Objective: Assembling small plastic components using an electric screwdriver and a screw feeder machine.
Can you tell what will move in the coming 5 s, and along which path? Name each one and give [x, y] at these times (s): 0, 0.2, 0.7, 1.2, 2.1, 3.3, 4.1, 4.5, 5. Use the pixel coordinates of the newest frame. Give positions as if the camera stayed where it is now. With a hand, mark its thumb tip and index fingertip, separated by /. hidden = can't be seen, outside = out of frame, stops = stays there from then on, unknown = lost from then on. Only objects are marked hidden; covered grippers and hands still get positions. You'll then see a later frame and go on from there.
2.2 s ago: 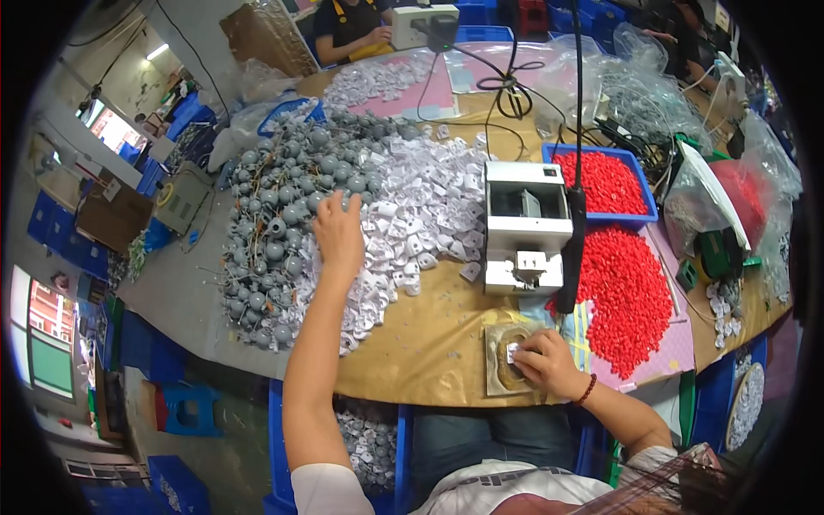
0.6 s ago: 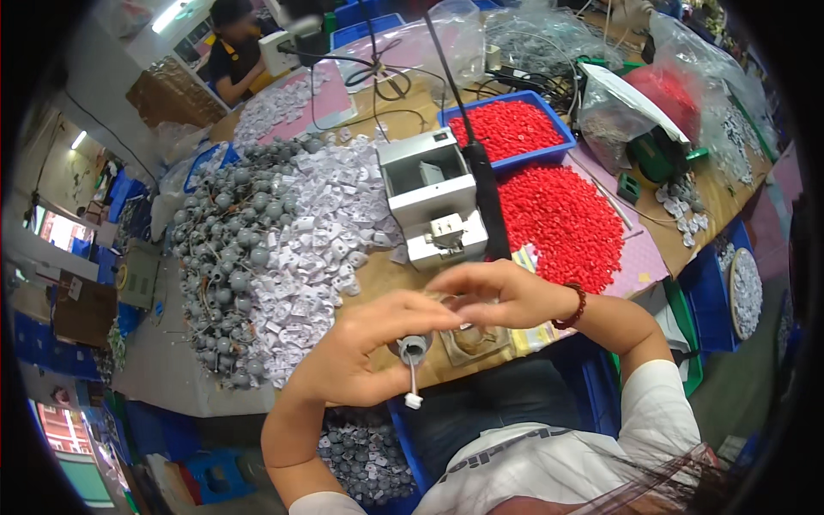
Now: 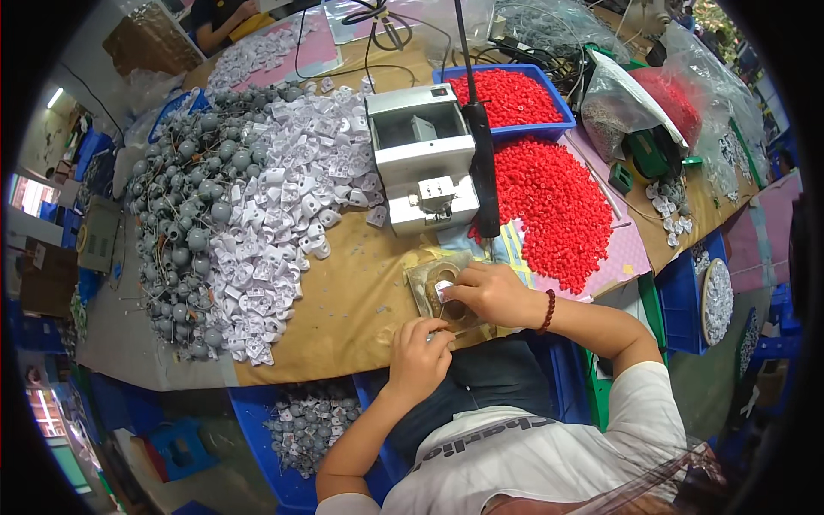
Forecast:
black electric screwdriver: [482, 167] [482, 167] [482, 167] [482, 167] [482, 167] [453, 109] [475, 217] [489, 254] [466, 250]
gray ball part with wire: [434, 339] [437, 336] [433, 309] [439, 304] [446, 284] [450, 287] [449, 299] [448, 296] [447, 293]
left hand: [443, 346]/[448, 338] [446, 348]/[451, 337] [439, 325]/[443, 298] [437, 317]/[443, 293] [447, 306]/[442, 277] [447, 298]/[441, 277] [446, 299]/[439, 278] [451, 306]/[441, 278] [452, 304]/[440, 278]
right hand: [463, 307]/[451, 295] [459, 308]/[451, 295] [467, 313]/[456, 302] [498, 281]/[493, 262] [451, 291]/[448, 260] [404, 139]/[422, 99] [434, 255]/[444, 238] [434, 297]/[437, 258] [425, 298]/[428, 243]

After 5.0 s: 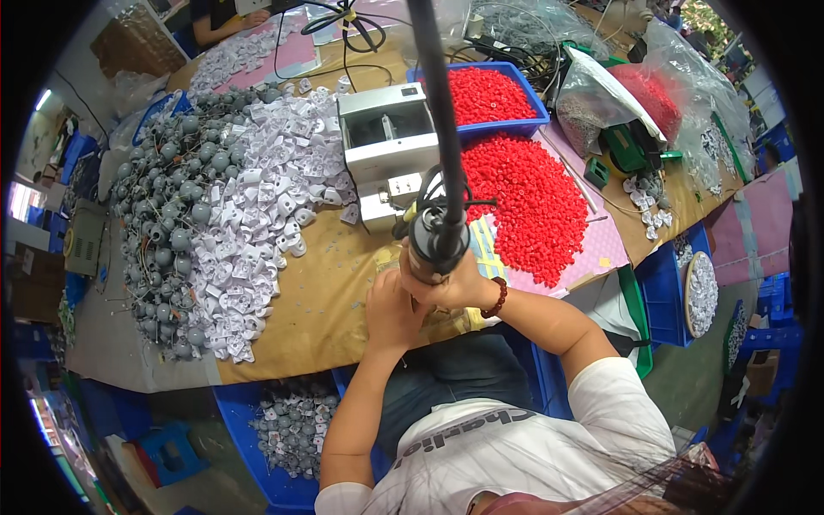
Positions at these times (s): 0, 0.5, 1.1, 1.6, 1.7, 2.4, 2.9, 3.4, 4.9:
black electric screwdriver: [435, 245] [480, 170] [453, 165] stops
white plastic housing: hidden hidden hidden hidden hidden hidden hidden [316, 267] [421, 285]
left hand: [425, 298]/[413, 272] [418, 292]/[408, 270] [420, 295]/[413, 277] [306, 403]/[288, 374] [265, 379]/[232, 359] [316, 252]/[272, 234] [279, 196]/[277, 183] [317, 275]/[311, 263] [264, 249]/[252, 237]
right hand: [395, 291]/[397, 237] [457, 178]/[473, 151] [412, 246]/[413, 244] [491, 219]/[490, 210] [506, 211]/[504, 198] [510, 208]/[505, 198] [511, 204]/[507, 201] [514, 201]/[507, 191] [434, 302]/[427, 290]

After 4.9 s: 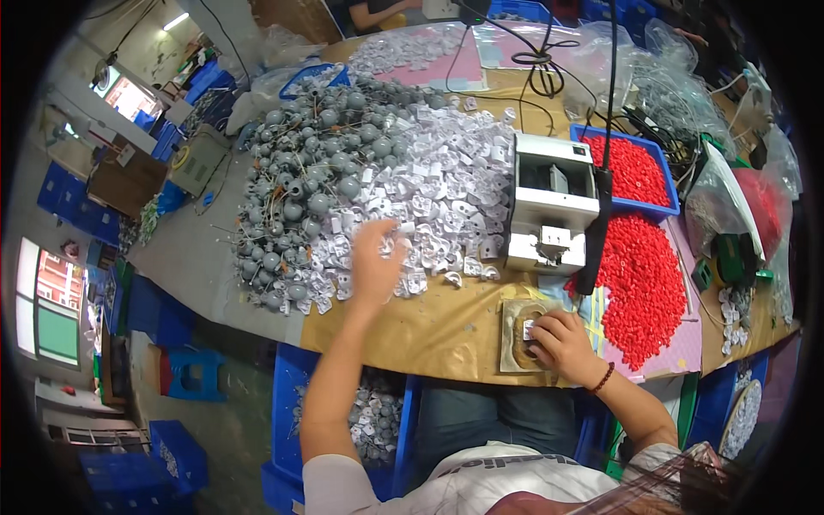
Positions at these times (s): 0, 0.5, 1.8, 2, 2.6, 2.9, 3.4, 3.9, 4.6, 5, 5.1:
gray ball part with wire: hidden hidden [452, 247] [467, 293] [520, 363] [497, 367] [510, 368] [502, 345] [524, 330] [563, 308] [558, 309]
left hand: [402, 245]/[394, 229] [301, 154]/[301, 156] [456, 231]/[456, 182] [471, 260]/[482, 194] [530, 339]/[542, 314] [506, 350]/[514, 347] [513, 371]/[521, 359] [502, 357]/[515, 339] [507, 351]/[523, 329] stops
right hand: [535, 349]/[534, 336] [543, 340]/[547, 319] [522, 310]/[518, 297] [508, 289]/[493, 275] [559, 319]/[554, 309] [548, 343]/[543, 336] [539, 351]/[533, 335] [532, 357]/[528, 340] [565, 346]/[562, 326] [559, 319]/[563, 294] [557, 319]/[558, 293]

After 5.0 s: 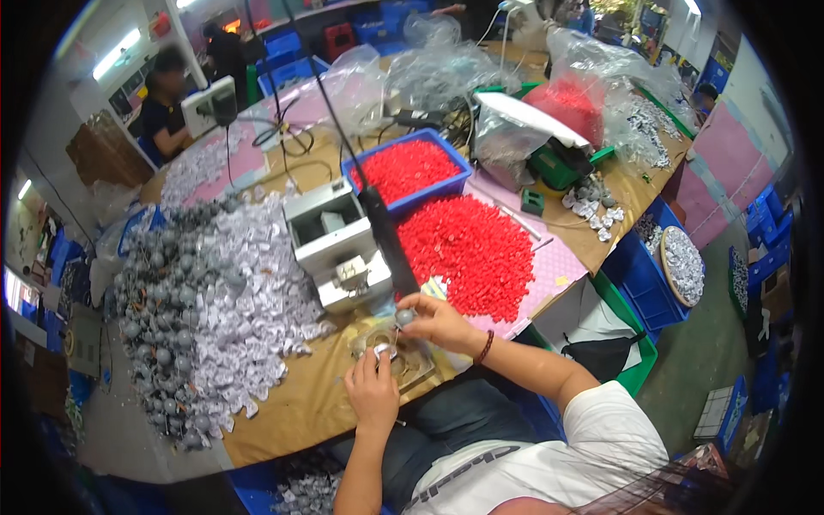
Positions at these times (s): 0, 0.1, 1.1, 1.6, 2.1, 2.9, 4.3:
black electric screwdriver: [389, 242] [389, 242] [389, 242] [389, 242] [389, 242] [347, 206] [417, 338]
gray ball part with wire: [404, 318] [401, 321] [401, 317] [384, 342] [387, 349] [393, 349] hidden
left hand: [384, 375]/[383, 353] [385, 376]/[385, 354] [389, 376]/[389, 355] [387, 375]/[385, 358] [390, 359]/[378, 342] [393, 359]/[381, 343] [398, 364]/[384, 344]
right hand: [404, 329]/[396, 307] [403, 330]/[393, 309] [402, 325]/[392, 315] [385, 351]/[392, 335] [398, 269]/[403, 238] [319, 244]/[323, 210] [385, 369]/[376, 355]

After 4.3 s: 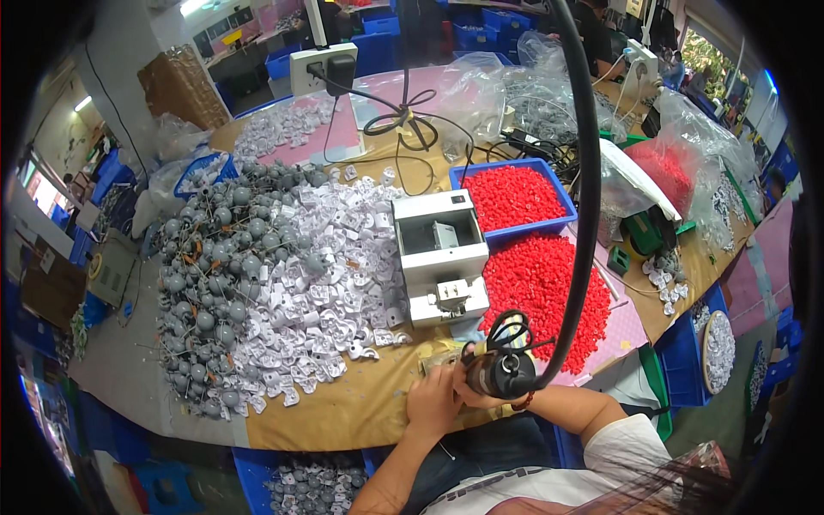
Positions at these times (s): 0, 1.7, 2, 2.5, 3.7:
black electric screwdriver: [496, 373] [498, 274] stops
left hand: [460, 390]/[455, 368] [456, 388]/[450, 371] [456, 390]/[450, 369] [455, 387]/[451, 368] [391, 408]/[388, 391]
right hand: [454, 395]/[449, 380] [462, 368]/[459, 360] [454, 346]/[450, 349] [455, 333]/[450, 335] [520, 325]/[520, 320]

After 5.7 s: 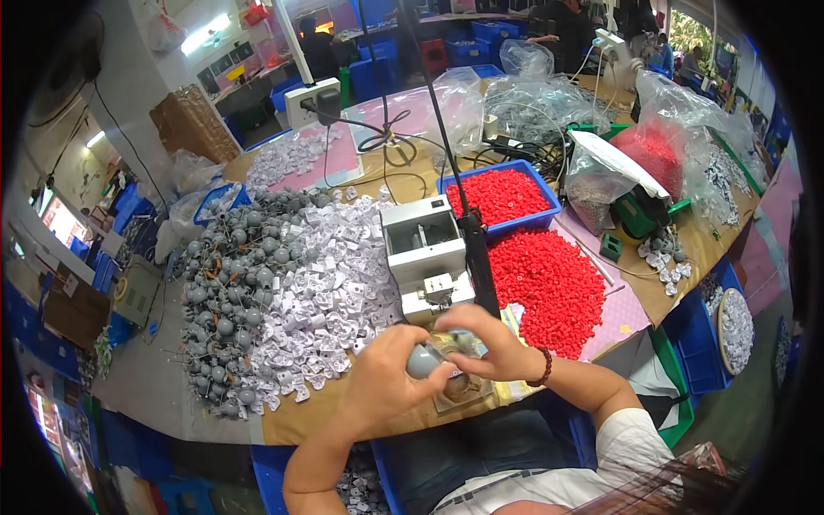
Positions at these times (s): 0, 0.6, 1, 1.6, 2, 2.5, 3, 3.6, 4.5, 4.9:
black electric screwdriver: [479, 261] [479, 261] [479, 261] [479, 261] [479, 261] [479, 261] [479, 261] [479, 261] [513, 249] [438, 217]
gray ball part with wire: [424, 362] [442, 413] [451, 410] [444, 379] [450, 377] [471, 330] [468, 333] [453, 359] stops
left hand: [435, 362]/[418, 337] [453, 414]/[443, 397] [459, 411]/[452, 394] [453, 392]/[452, 369] [449, 392]/[452, 371] [447, 392]/[451, 370] [447, 390]/[452, 370] [448, 388]/[450, 373] [453, 374]/[447, 356] [454, 374]/[448, 356]
right hand: [452, 361]/[444, 330] [470, 379]/[463, 373] [465, 382]/[453, 371] [479, 379]/[463, 367] [498, 361]/[489, 348] [471, 339]/[467, 320] [466, 339]/[458, 326] [454, 367]/[461, 353] [471, 272]/[494, 229] [411, 250]/[420, 215]

